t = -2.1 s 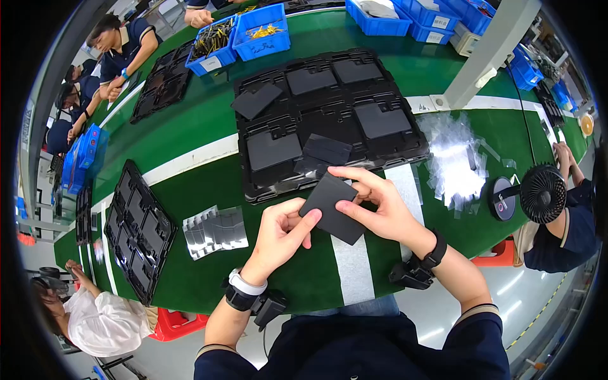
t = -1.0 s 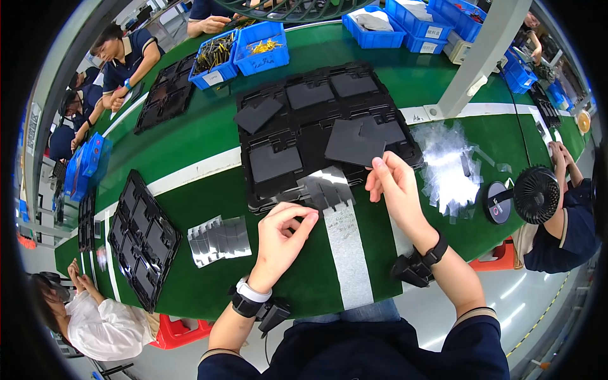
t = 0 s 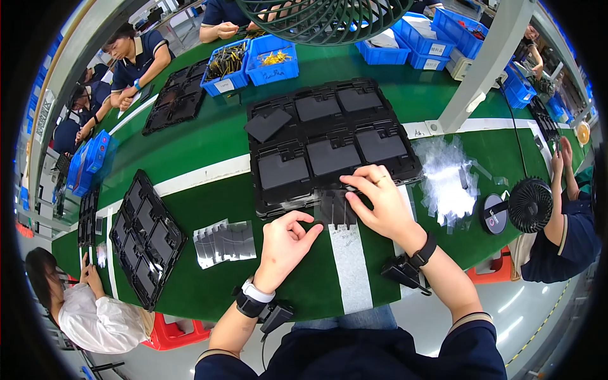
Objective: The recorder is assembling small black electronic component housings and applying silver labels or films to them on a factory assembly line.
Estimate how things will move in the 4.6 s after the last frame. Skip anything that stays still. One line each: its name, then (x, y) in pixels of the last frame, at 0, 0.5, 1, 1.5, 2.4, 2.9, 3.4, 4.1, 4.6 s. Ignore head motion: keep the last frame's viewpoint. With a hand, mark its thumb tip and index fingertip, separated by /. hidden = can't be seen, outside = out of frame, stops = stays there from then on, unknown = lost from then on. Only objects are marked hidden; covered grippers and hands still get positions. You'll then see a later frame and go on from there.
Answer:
black L-shaped battery pack: (283, 170) (283, 170) (283, 170) (283, 170) (283, 170) (280, 168) (297, 196) (319, 211) (320, 213)
clear film sheet with black labels: (334, 207) (347, 219) (325, 219) (336, 235) (336, 253) (337, 254) stops
left hand: (316, 228)/(310, 222) (323, 233)/(321, 229) (319, 228)/(314, 218) (328, 237)/(331, 222) (329, 251)/(330, 241) (332, 252)/(336, 240) (294, 217)/(280, 199) (311, 217)/(310, 207) (309, 213)/(308, 205)
right hand: (351, 195)/(346, 177) (345, 214)/(340, 206) (341, 214)/(332, 197) (341, 218)/(339, 221) (341, 175)/(338, 154) (299, 173)/(299, 153) (315, 198)/(317, 186) (332, 213)/(333, 204) (333, 208)/(331, 201)

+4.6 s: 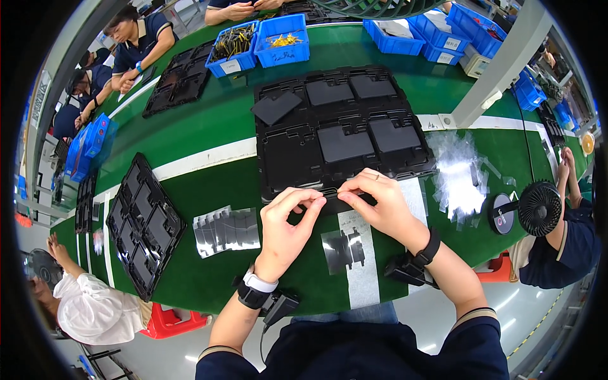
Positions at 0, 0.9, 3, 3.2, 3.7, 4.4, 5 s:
black L-shaped battery pack: (331, 202) (343, 214) hidden (384, 259) (384, 257) (324, 204) (327, 206)
clear film sheet with black labels: (343, 250) (343, 250) (346, 258) (346, 257) (346, 255) (327, 172) (331, 180)
left hand: (318, 201)/(318, 194) (330, 215)/(332, 218) (345, 253)/(349, 237) unknown
right hand: (343, 197)/(342, 190) (349, 212)/(339, 183) unknown

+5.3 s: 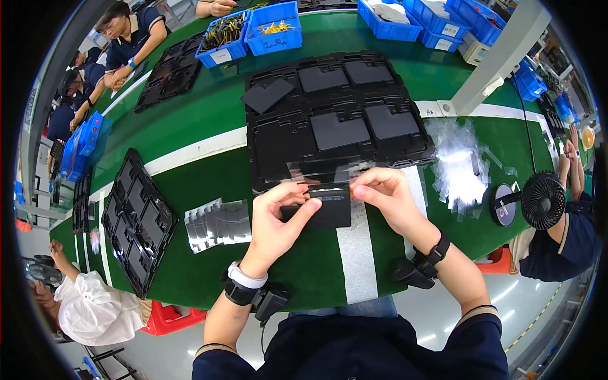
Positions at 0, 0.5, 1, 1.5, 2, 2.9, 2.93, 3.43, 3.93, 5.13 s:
black L-shaped battery pack: (324, 209) (329, 216) (329, 221) (332, 223) (330, 217) (330, 211) (330, 208) (329, 213) (327, 215) (322, 209)
clear film sheet with black labels: (322, 175) (330, 166) (331, 166) (325, 168) (326, 160) (332, 164) (333, 166) (336, 164) (332, 174) (349, 152)
left hand: (316, 203)/(310, 189) (325, 212)/(319, 196) (314, 206)/(317, 198) (312, 200)/(317, 193) (313, 202)/(317, 193) (317, 209)/(314, 203) (317, 209)/(313, 203) (316, 213)/(317, 198) (320, 212)/(320, 201) (312, 200)/(312, 201)
right hand: (354, 190)/(350, 187) (347, 198)/(346, 194) (342, 216)/(331, 202) (345, 214)/(331, 203) (342, 206)/(332, 197) (338, 207)/(335, 201) (337, 208)/(337, 202) (339, 209)/(333, 200) (335, 214)/(329, 208) (346, 206)/(336, 177)

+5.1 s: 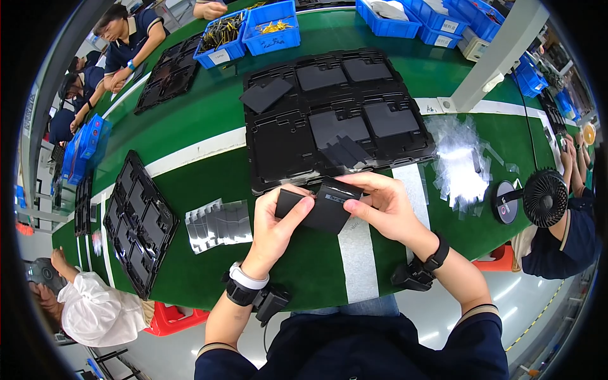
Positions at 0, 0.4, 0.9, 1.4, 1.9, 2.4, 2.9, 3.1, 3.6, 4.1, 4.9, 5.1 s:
black L-shaped battery pack: (321, 208) (317, 215) (323, 214) (324, 229) (338, 223) (331, 192) (335, 192) (337, 197) (277, 152) (280, 144) stops
clear film sheet with black labels: (345, 153) (345, 153) (345, 153) (345, 153) (345, 153) (345, 153) (345, 153) (345, 153) (345, 153) (346, 153) (339, 160) (338, 165)
left hand: (310, 200)/(311, 201) (312, 203)/(310, 206) (316, 207)/(313, 206) (320, 213)/(315, 218) (318, 201)/(331, 209) (309, 193)/(317, 183) (309, 192)/(318, 185) (308, 193)/(317, 188) (255, 171)/(260, 162) (265, 172)/(244, 154) (306, 189)/(300, 168) (314, 197)/(317, 185)
right hand: (345, 205)/(335, 177) (339, 212)/(325, 187) (348, 198)/(337, 187) (342, 215)/(357, 220) (351, 216)/(337, 206) (344, 199)/(343, 159) (348, 200)/(346, 152) (348, 202)/(341, 155) (358, 184)/(365, 135) (354, 192)/(342, 165) (348, 195)/(346, 178) (351, 190)/(350, 180)

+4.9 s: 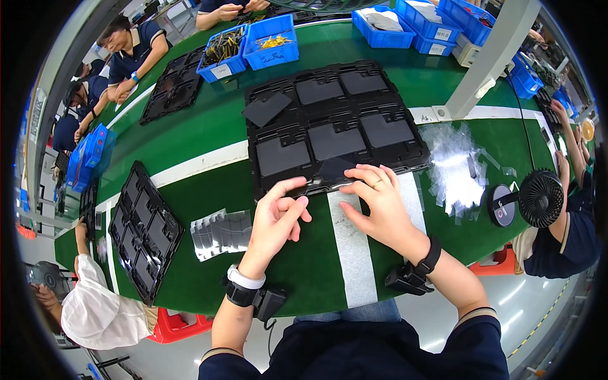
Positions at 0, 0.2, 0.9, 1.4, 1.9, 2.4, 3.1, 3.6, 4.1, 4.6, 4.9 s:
black L-shaped battery pack: (363, 82) (363, 82) (363, 82) (363, 82) (363, 82) (363, 82) (361, 81) (327, 194) (325, 208) stops
clear film sheet with black labels: (336, 171) (335, 175) (326, 198) (326, 200) (349, 238) (344, 239) (343, 248) (338, 250) stops
small clear backing strip: hidden hidden hidden (355, 164) (424, 180) hidden hidden hidden hidden hidden hidden
left hand: (306, 199)/(301, 179) (314, 206)/(317, 195) (316, 209)/(310, 200) (312, 206)/(303, 204) (337, 252)/(336, 239) (330, 236)/(334, 221) (334, 244)/(334, 228) (316, 207)/(309, 185) (319, 209)/(314, 198) (315, 206)/(313, 199) (314, 207)/(312, 201)
right hand: (347, 204)/(345, 188) (350, 199)/(349, 190) (343, 209)/(343, 196) (371, 181)/(373, 168) (426, 214)/(421, 195) (403, 134)/(400, 114) (370, 92)/(374, 73) (345, 193)/(345, 179) (339, 204)/(342, 194) stops

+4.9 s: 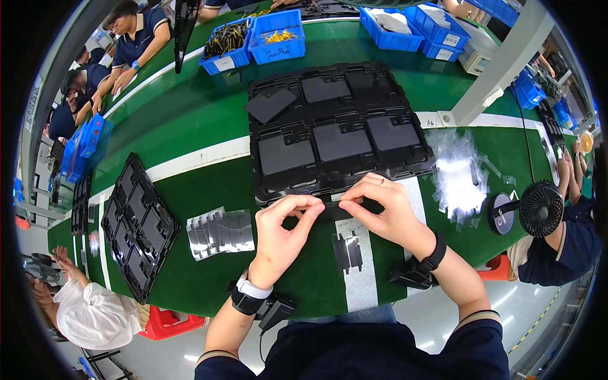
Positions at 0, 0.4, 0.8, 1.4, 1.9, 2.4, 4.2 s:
black L-shaped battery pack: (331, 210) (333, 208) (344, 215) (360, 243) (384, 264) (389, 267) (382, 264)
left hand: (318, 208)/(316, 202) (323, 206)/(321, 199) (327, 214)/(331, 216) (336, 233)/(346, 233) (341, 244)/(345, 230) (346, 260)/(348, 243) (346, 261)/(349, 243)
right hand: (344, 206)/(348, 200) (343, 208)/(338, 188) (345, 212)/(337, 183) (371, 230)/(351, 209) (385, 277)/(367, 246) (391, 298)/(377, 266) (385, 298)/(371, 264)

